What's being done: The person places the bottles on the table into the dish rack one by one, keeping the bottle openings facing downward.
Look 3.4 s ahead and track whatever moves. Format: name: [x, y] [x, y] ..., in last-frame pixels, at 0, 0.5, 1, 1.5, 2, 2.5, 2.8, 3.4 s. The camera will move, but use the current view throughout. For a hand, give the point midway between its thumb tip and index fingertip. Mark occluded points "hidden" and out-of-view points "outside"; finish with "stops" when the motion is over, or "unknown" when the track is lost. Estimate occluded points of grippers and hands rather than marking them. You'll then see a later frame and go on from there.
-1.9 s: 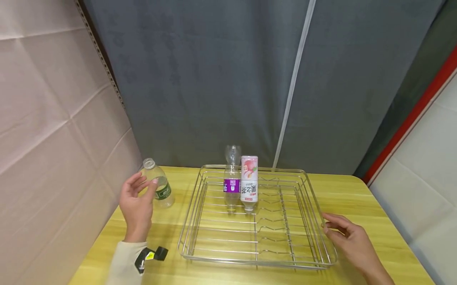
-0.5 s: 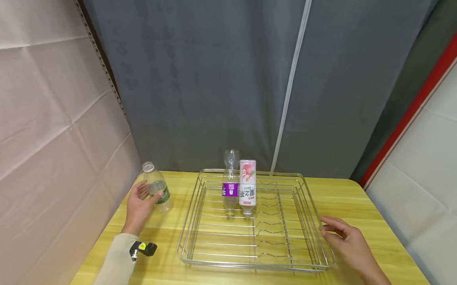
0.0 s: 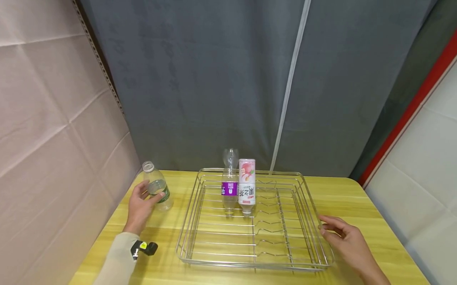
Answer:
clear plastic bottle with green label: [158, 188] [157, 188] [155, 186] [151, 183] [157, 179] [176, 174] [195, 177] [221, 194]
left hand: [153, 187] [151, 187] [149, 186] [147, 183] [153, 180] [173, 177] [190, 182] [217, 196]
right hand: [320, 223] [320, 223] [323, 221] [328, 213] [329, 202] [312, 195] [294, 192] [265, 190]

